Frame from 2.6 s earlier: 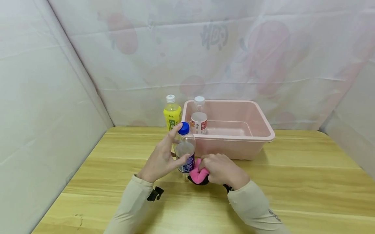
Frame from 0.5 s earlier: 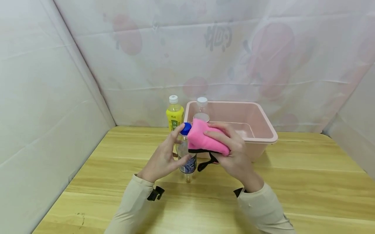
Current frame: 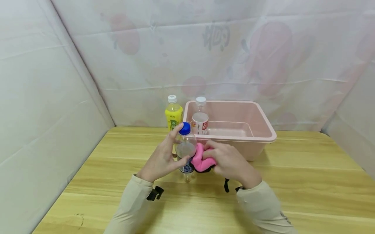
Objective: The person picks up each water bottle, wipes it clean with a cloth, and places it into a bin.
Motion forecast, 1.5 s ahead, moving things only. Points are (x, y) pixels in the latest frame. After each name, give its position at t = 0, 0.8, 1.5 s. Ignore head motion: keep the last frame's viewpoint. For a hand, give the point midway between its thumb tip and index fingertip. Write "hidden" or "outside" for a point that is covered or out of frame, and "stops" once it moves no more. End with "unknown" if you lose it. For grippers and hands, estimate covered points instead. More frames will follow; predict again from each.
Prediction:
pink and black cloth: hidden (202, 176) (207, 142)

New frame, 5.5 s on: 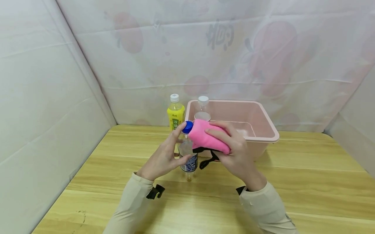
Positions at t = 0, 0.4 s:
pink and black cloth: (208, 138) (207, 155)
right hand: (215, 138) (218, 155)

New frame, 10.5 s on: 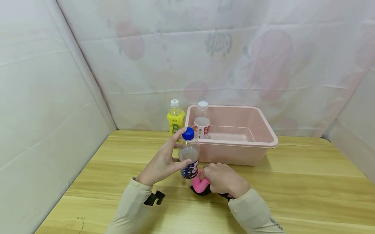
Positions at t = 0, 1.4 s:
pink and black cloth: (202, 185) (210, 142)
right hand: (215, 185) (217, 140)

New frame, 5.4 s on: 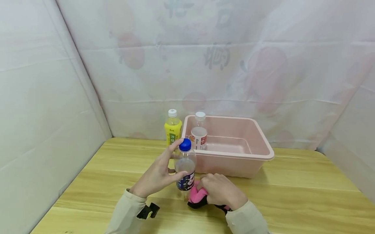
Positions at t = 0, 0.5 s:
pink and black cloth: (199, 196) (205, 173)
right hand: (212, 197) (212, 175)

